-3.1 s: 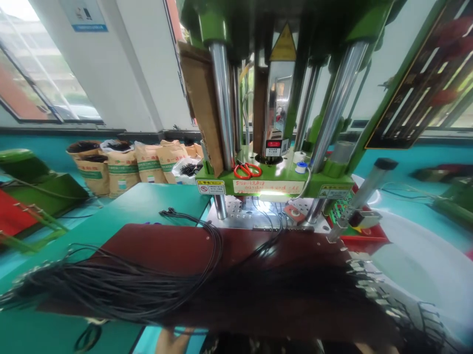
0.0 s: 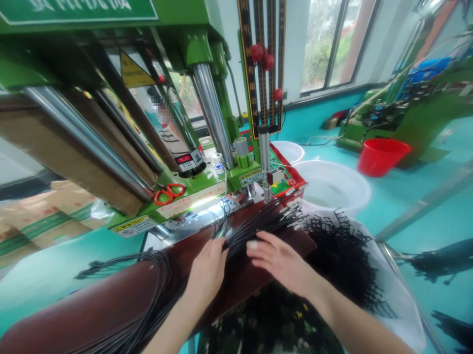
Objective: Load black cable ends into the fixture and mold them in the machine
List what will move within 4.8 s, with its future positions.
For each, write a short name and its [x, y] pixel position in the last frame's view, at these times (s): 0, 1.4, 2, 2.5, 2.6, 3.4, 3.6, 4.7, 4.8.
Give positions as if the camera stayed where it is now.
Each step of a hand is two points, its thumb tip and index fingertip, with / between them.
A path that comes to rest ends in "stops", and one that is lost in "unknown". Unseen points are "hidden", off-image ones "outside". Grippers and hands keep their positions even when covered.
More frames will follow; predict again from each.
black cable bunch (second batch): hidden [276, 217] [279, 216] [277, 219] [277, 218] [273, 248] [270, 251] [234, 247] [238, 249]
metal fixture bar: hidden hidden hidden hidden hidden hidden hidden [231, 217] [243, 221]
left hand: [225, 250]/[228, 242] [275, 214]/[272, 218] [275, 217]/[271, 221] [272, 215]/[272, 218] [272, 214]/[271, 219] [279, 251]/[282, 255] [272, 246]/[281, 259] [235, 235]/[243, 242] [241, 236]/[246, 243]
right hand: [273, 246]/[262, 231] [292, 204]/[293, 206] [304, 195]/[302, 192] [287, 206]/[290, 206] [293, 203]/[296, 204] [266, 246]/[257, 246] [258, 221]/[246, 215] [252, 216]/[247, 217] [261, 223]/[259, 225]

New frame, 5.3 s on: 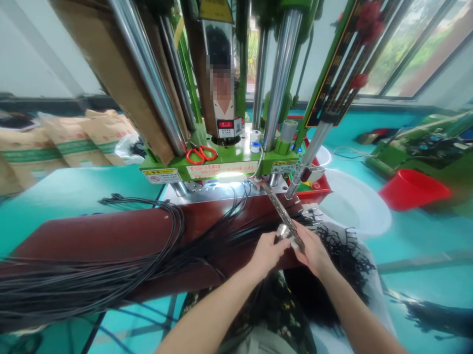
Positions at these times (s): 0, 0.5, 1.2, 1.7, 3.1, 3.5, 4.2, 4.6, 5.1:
black cable bunch (second batch): [279, 242] [276, 244] [274, 246] hidden [268, 243] [265, 239] [265, 241] stops
metal fixture bar: [283, 214] [280, 214] [276, 213] [277, 213] [273, 219] [276, 218] [273, 221] stops
left hand: [292, 239]/[287, 246] [283, 231]/[282, 241] [285, 232]/[278, 240] unknown
right hand: [297, 226]/[288, 219] [294, 230]/[287, 222] [291, 235]/[286, 223] [292, 229]/[287, 222] [288, 235]/[283, 225] [291, 232]/[286, 225] [290, 235]/[283, 228] [291, 234]/[284, 227] [289, 241]/[281, 228]

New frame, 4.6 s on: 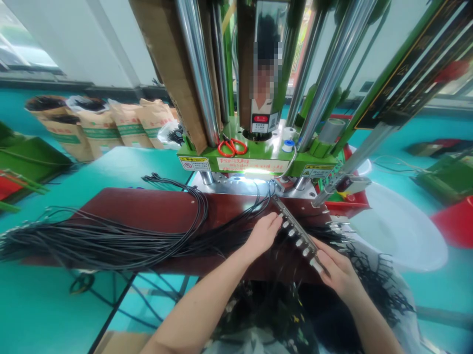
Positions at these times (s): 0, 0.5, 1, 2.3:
black cable bunch (second batch): [284, 248] [281, 250] [287, 263] [271, 230]
metal fixture bar: [298, 229] [293, 228] [296, 229] [266, 206]
left hand: [281, 217]/[276, 229] [279, 216]/[274, 229] [278, 244]/[277, 234] [263, 172]/[270, 172]
right hand: [317, 249]/[308, 238] [312, 255]/[304, 238] [325, 237]/[317, 229] [286, 203]/[279, 202]

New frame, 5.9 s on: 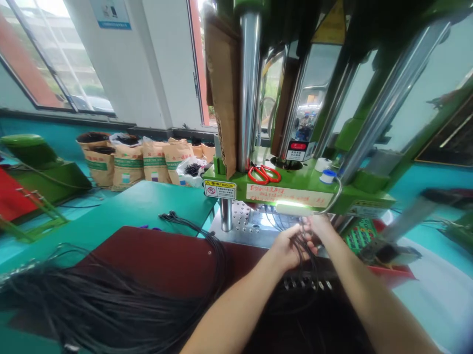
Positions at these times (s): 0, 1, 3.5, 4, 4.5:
black cable bunch (first batch): [303, 246] [149, 216] [203, 226] stops
black cable bunch (second batch): [307, 303] [307, 303] [277, 246] [278, 250] [277, 250]
left hand: [300, 226]/[308, 230] [137, 196]/[138, 203] [278, 221]/[279, 229] [264, 217]/[262, 212] [264, 213]/[264, 213]
right hand: [308, 202]/[303, 206] [325, 253]/[322, 247] unknown

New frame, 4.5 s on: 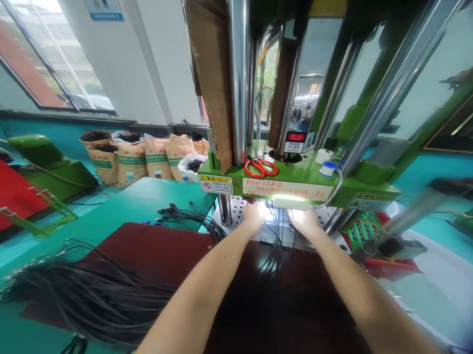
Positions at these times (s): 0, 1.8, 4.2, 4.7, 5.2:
left hand: [264, 207]/[264, 207] [281, 214]/[279, 205] unknown

